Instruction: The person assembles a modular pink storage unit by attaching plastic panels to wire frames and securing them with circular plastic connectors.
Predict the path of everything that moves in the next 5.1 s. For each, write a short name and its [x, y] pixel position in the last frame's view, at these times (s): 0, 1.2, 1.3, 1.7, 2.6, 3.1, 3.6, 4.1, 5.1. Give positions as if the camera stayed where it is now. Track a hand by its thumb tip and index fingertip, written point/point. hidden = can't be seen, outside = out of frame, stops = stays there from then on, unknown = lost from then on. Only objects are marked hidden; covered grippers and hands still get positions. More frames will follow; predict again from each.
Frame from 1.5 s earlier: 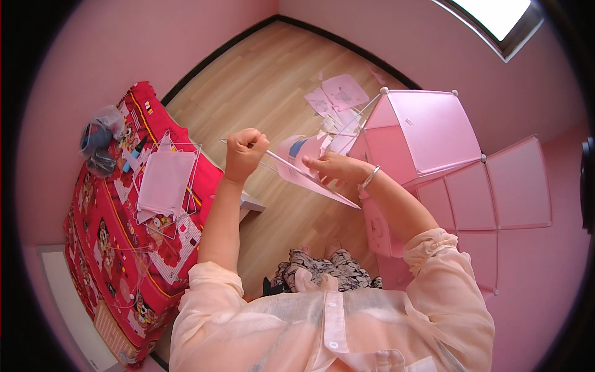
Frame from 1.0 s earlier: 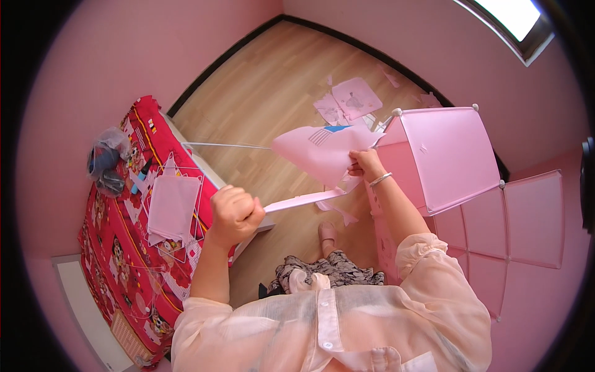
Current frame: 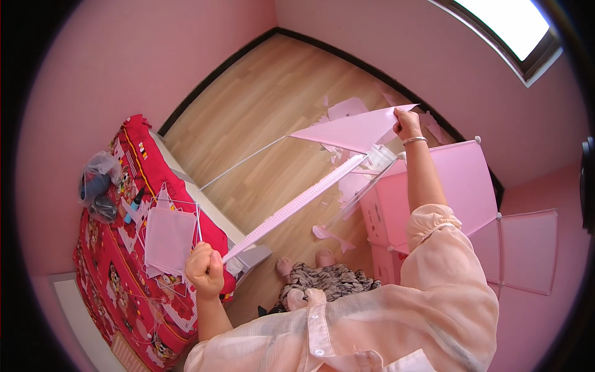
white rectangular wire frame: [288, 191] [272, 197] [271, 199] [263, 224] [265, 232] [275, 221] [296, 178] [278, 135] [325, 89]
pink plastic sheet with blue print: [358, 128] [363, 114] [363, 115] [326, 181] [356, 165] [391, 154] [383, 124] [320, 84] [321, 83]
narrow pink plastic strip: hidden [276, 158] [276, 160] [262, 192] [267, 207] [262, 200] [285, 159] [271, 134] [295, 42]
left hand: [214, 252]/[212, 266] [268, 173]/[256, 185] [267, 176]/[255, 186] [251, 209]/[247, 211] [251, 228]/[246, 235] [257, 207]/[252, 210] [274, 161]/[273, 169] [267, 132]/[259, 140] [295, 30]/[301, 35]
right hand: [393, 108]/[393, 111] [317, 136]/[304, 113] [314, 137]/[299, 116] [305, 176]/[305, 172] [296, 192]/[300, 183] [316, 175]/[329, 171] [327, 145]/[342, 145] [297, 125]/[309, 123] [350, 102]/[356, 110]

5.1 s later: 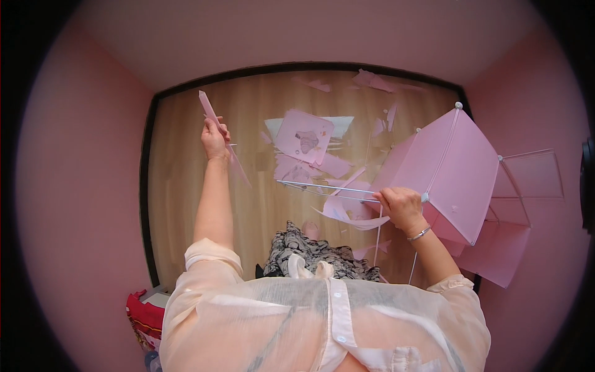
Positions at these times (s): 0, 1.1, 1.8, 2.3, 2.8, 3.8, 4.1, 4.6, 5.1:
white rectangular wire frame: [330, 191] [352, 117] [393, 104] [367, 61] [338, 79] [282, 117] [278, 121] [275, 131] [316, 125]
pink plastic sheet with blue print: [344, 208] [281, 132] [285, 131] [229, 131] [208, 125] stops
narrow pink plastic strip: [221, 135] [229, 112] stops
left hand: [208, 119]/[219, 119] [334, 171]/[332, 168] [290, 164]/[290, 159] [291, 139]/[288, 122] [312, 112]/[318, 115] [312, 129]/[301, 139] [314, 133]/[308, 143] [305, 130]/[303, 132] [301, 136]/[300, 123]
right hand: [376, 195]/[387, 199] [388, 143]/[379, 147] [423, 120]/[414, 121] [411, 109]/[399, 114] [368, 138]/[363, 138] [312, 146]/[313, 148] [314, 140]/[313, 145] [316, 143]/[309, 155] [342, 145]/[339, 157]

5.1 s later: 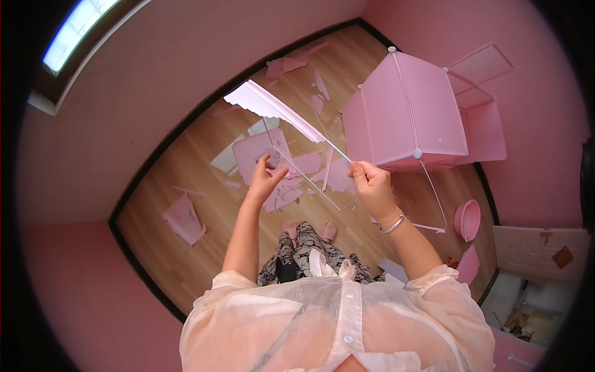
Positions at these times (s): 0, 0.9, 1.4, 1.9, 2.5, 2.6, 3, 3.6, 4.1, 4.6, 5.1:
white rectangular wire frame: [311, 158] [326, 183] [321, 185] [321, 197] [322, 188] [322, 186] [323, 196] [346, 178] [331, 194] [368, 188] [345, 193]
left hand: [284, 170]/[271, 156] [273, 187]/[271, 187] [288, 136]/[295, 154] [289, 163]/[288, 162] [268, 135]/[282, 144] [276, 141]/[285, 153] [293, 161]/[290, 159] [246, 187]/[231, 174] [285, 156]/[286, 163] [211, 191]/[209, 194] [300, 142]/[301, 134]
right hand: [353, 163]/[353, 174] [365, 186]/[365, 195] [353, 195]/[353, 199] [359, 202]/[360, 212] [367, 209]/[367, 209] [362, 209]/[361, 211] [362, 204]/[360, 201] [385, 191]/[386, 189] [372, 203]/[374, 202] [406, 201]/[406, 200] [395, 199]/[394, 198]

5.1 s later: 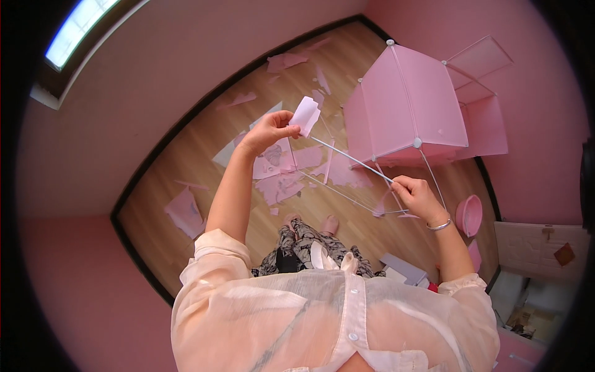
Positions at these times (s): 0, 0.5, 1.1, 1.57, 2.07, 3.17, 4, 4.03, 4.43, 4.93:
white rectangular wire frame: [346, 179] [334, 201] [337, 144] [338, 175] [344, 188] [396, 177] [413, 348] [414, 350] [402, 357] [425, 328]
left hand: [300, 129]/[301, 122] [295, 120]/[295, 119] [240, 106]/[253, 123] [283, 134]/[288, 144] [314, 152]/[313, 163] [332, 165]/[331, 178] [426, 304]/[420, 306] [427, 308]/[421, 310] [415, 324]/[412, 321] [394, 290]/[390, 287]
right hand: [396, 186]/[394, 185] [388, 182]/[388, 180] [382, 177]/[384, 175] [383, 183]/[383, 178] [345, 173]/[348, 172] [463, 207]/[458, 205] outside/[357, 366] outside/[355, 367] outside [356, 366]/[354, 364]

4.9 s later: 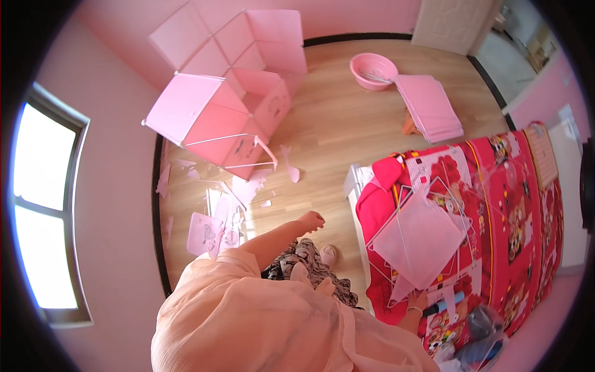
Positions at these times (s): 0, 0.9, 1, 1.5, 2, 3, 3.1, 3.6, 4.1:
pink modular storage unit: [228, 102] [238, 97] [235, 99] [225, 110] [223, 114] [223, 114] [223, 112] [227, 98] [229, 99]
left hand: [331, 221]/[331, 221] [197, 127]/[198, 138] [198, 128]/[198, 138] [186, 131]/[190, 140] [185, 132]/[188, 140] [185, 131]/[190, 139] [186, 131]/[191, 139] [190, 137]/[194, 139] [191, 136]/[193, 137]
right hand: [429, 297]/[427, 295] [238, 134]/[242, 130] [227, 136]/[232, 134] [220, 156]/[226, 161] [219, 160]/[224, 164] [223, 157]/[228, 160] [226, 150]/[232, 155] [214, 135]/[217, 141] [214, 128]/[217, 136]

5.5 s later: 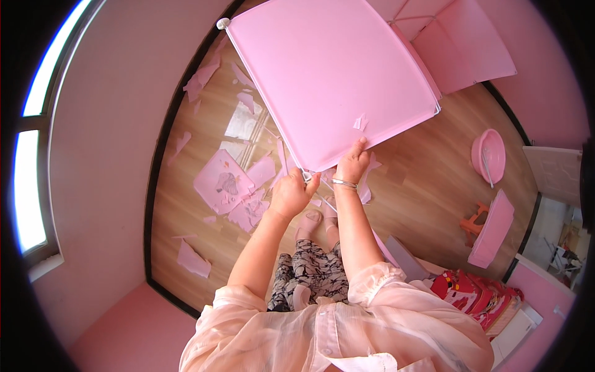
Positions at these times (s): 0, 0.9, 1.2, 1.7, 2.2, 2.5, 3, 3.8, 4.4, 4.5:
pink modular storage unit: [349, 76] [349, 61] [343, 63] [341, 64] [341, 61] [340, 66] [337, 39] [334, 35] [328, 34] [325, 31]
left hand: [318, 176]/[300, 182] [320, 172]/[312, 182] [306, 195]/[298, 197] [212, 163]/[212, 161] [253, 29]/[241, 45] [248, 37]/[242, 50] [251, 46]/[246, 49] [241, 59]/[245, 54] [238, 61]/[246, 54] [238, 63]/[247, 52]
right hand: [367, 137]/[347, 145] [368, 141]/[357, 139] [369, 143]/[361, 141] [364, 152]/[358, 149] [369, 184]/[368, 187] [366, 193]/[363, 197] [310, 117]/[338, 106] [250, 59]/[258, 46] stops

